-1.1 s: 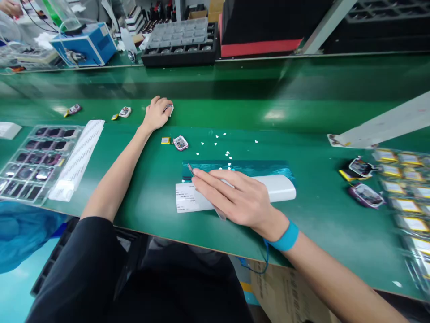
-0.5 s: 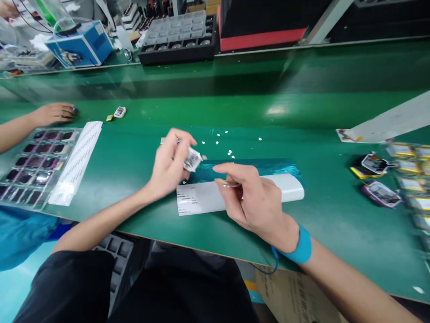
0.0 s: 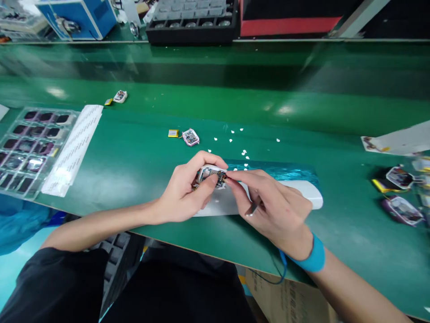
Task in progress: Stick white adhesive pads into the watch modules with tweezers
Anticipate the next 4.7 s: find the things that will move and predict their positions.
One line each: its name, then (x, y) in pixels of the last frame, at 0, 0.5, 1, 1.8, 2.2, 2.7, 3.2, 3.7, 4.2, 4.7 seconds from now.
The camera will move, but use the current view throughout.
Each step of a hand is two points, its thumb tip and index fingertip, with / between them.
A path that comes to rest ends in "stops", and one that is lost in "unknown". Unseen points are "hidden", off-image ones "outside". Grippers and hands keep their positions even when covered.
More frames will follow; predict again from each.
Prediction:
metal tweezers: (253, 207) (248, 203) (258, 199) (259, 195) (254, 183) (246, 190) (236, 204) (262, 185) (275, 234) (288, 170)
white watch module with yellow battery: (212, 178) (210, 180) (213, 177) (212, 179) (212, 177) (213, 176) (213, 180) (218, 190) (208, 177) (197, 195)
left hand: (220, 176)/(224, 171) (214, 178)/(231, 173) (222, 174)/(231, 170) (225, 173)/(228, 176) (222, 172)/(225, 175) (219, 181)/(222, 171) (220, 185)/(216, 177) (223, 190)/(221, 188) (217, 160)/(215, 169) (200, 208)/(188, 199)
right hand: (231, 178)/(226, 177) (231, 180)/(218, 178) (234, 175)/(226, 177) (232, 174)/(228, 172) (242, 165)/(233, 160) (239, 173)/(226, 166) (242, 183)/(225, 175) (224, 183)/(225, 185) (242, 208)/(222, 202) (249, 159)/(245, 169)

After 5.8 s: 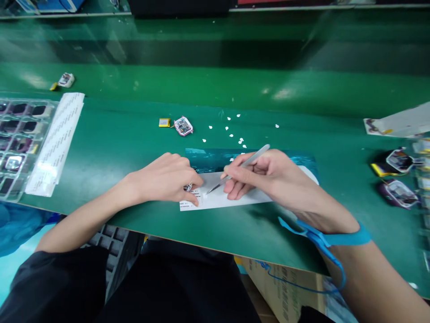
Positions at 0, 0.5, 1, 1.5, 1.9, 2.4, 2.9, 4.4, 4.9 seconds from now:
metal tweezers: (239, 168) (284, 145) (270, 152) (267, 152) (267, 151) (264, 151) (270, 151) (254, 176) (230, 198)
white watch module with yellow battery: (189, 187) (213, 173) (216, 173) (216, 175) (217, 176) (217, 176) (218, 177) (179, 113) (179, 138)
small white adhesive pad: hidden (220, 163) (216, 172) (216, 173) (218, 175) (217, 174) hidden hidden hidden
left hand: (197, 199)/(183, 193) (219, 164)/(224, 163) (227, 194)/(233, 163) (228, 198)/(236, 168) (229, 198)/(235, 169) (231, 198)/(235, 167) (219, 176)/(237, 161) (184, 118)/(190, 127) (188, 141)/(181, 145)
right hand: (218, 174)/(227, 191) (269, 132)/(249, 152) (250, 143)/(234, 160) (251, 144)/(235, 161) (251, 142)/(235, 163) (248, 143)/(234, 163) (257, 142)/(238, 162) (234, 166)/(228, 149) (217, 189)/(196, 186)

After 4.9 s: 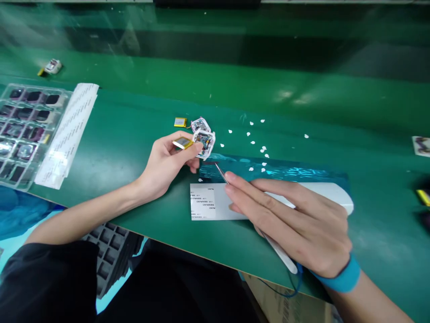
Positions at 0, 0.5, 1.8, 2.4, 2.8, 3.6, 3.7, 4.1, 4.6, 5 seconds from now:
metal tweezers: (255, 218) (246, 213) (254, 212) (245, 205) (256, 206) (283, 215) (289, 214) (295, 221) (370, 231) (250, 189)
white watch module with yellow battery: (204, 144) hidden (181, 111) (120, 75) stops
purple watch module with yellow battery: (200, 126) (200, 126) (200, 126) (198, 130) (195, 133) (225, 168) (224, 170) (221, 172) (220, 171) (225, 176)
left hand: (207, 145)/(198, 149) (214, 157)/(197, 159) (187, 121)/(173, 99) (201, 132)/(204, 124) (205, 136)/(191, 126) (236, 165)/(242, 159) (234, 164)/(240, 160) (227, 164)/(237, 164) (235, 164)/(235, 163) (240, 174)/(242, 172)
right hand: (237, 203)/(216, 199) (231, 198)/(210, 195) (238, 194)/(224, 185) (234, 190)/(221, 183) (240, 189)/(229, 183) (253, 188)/(256, 175) (256, 188)/(264, 176) (257, 190)/(252, 181) (290, 191)/(279, 169) (236, 188)/(236, 182)

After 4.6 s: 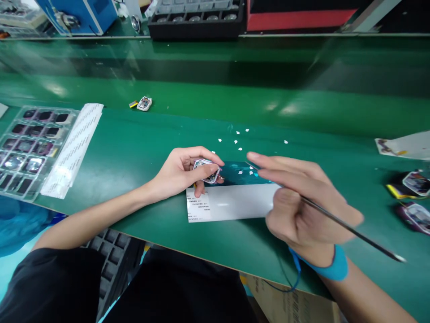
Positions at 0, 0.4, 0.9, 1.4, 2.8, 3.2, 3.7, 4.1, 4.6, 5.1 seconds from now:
metal tweezers: (326, 214) (237, 188) (244, 192) (247, 206) (245, 168) (238, 199) (226, 208) (251, 194) (315, 286) (247, 187)
purple watch module with yellow battery: (207, 171) (211, 175) (212, 179) (213, 185) (210, 178) (213, 181) (212, 182) (211, 191) (222, 197) (195, 208)
left hand: (223, 167)/(223, 167) (227, 175)/(230, 174) (221, 177)/(231, 178) (224, 184)/(230, 187) (215, 181)/(226, 169) (219, 182)/(226, 168) (221, 184)/(218, 180) (219, 193)/(222, 190) (226, 204)/(234, 202) (192, 207)/(204, 206)
right hand: (270, 188)/(254, 168) (225, 189)/(225, 182) (232, 186)/(228, 187) (247, 182)/(229, 179) (258, 166)/(245, 141) (246, 183)/(225, 172) (238, 190)/(223, 178) (221, 189)/(217, 186) (276, 228)/(242, 206) (222, 178)/(219, 193)

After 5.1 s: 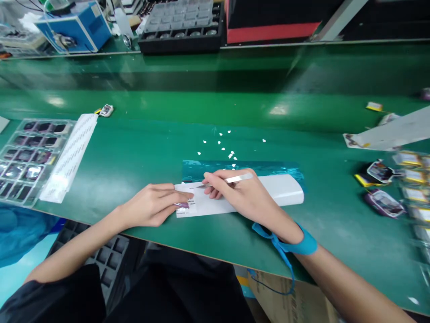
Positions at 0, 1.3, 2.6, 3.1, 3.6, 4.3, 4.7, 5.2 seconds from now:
metal tweezers: (225, 181) (224, 174) (244, 169) (263, 191) (215, 182) (216, 196) (233, 183) (232, 198)
purple watch module with yellow battery: (181, 204) (174, 195) (195, 177) (193, 172) (170, 182) (181, 183) (165, 146) (175, 153)
left hand: (179, 203)/(190, 202) (178, 194)/(183, 194) (206, 195)/(212, 173) (194, 176)/(204, 168) (180, 185)/(185, 189) (184, 191)/(184, 194) (168, 146)/(171, 147) (183, 155)/(186, 158)
right hand: (202, 175)/(202, 190) (208, 165)/(201, 179) (219, 165)/(213, 178) (219, 178)/(210, 180) (203, 183)/(193, 183) (206, 187)/(191, 182) (220, 174)/(202, 157) (215, 184)/(199, 166)

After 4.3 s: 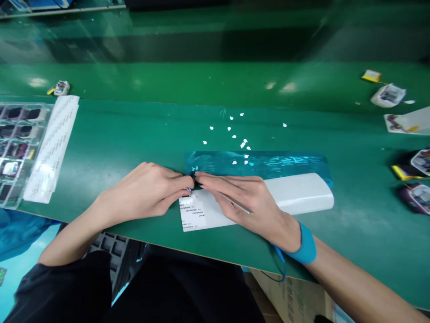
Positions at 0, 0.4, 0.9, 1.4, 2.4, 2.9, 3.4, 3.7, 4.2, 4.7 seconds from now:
metal tweezers: (228, 197) (256, 187) (256, 208) (240, 217) (258, 214) (245, 219) (249, 203) (250, 187) (266, 158) (264, 165)
purple watch module with yellow battery: (187, 191) (162, 138) (175, 151) (173, 161) (176, 170) (169, 143) (97, 58) stops
left hand: (188, 190)/(188, 192) (168, 137)/(171, 138) (187, 147)/(190, 151) (189, 159)/(183, 159) (203, 169)/(194, 169) (175, 142)/(176, 133) (176, 140)/(174, 124) (199, 163)/(201, 138) (200, 177)/(207, 145) (198, 170)/(206, 142)
right hand: (215, 185)/(196, 180) (234, 171)/(217, 154) (228, 184)/(212, 168) (220, 191)/(197, 187) (221, 192)/(200, 186) (219, 192)/(205, 185) (226, 180)/(212, 171) (230, 171)/(217, 159) (251, 145)/(241, 134) (245, 153)/(236, 141)

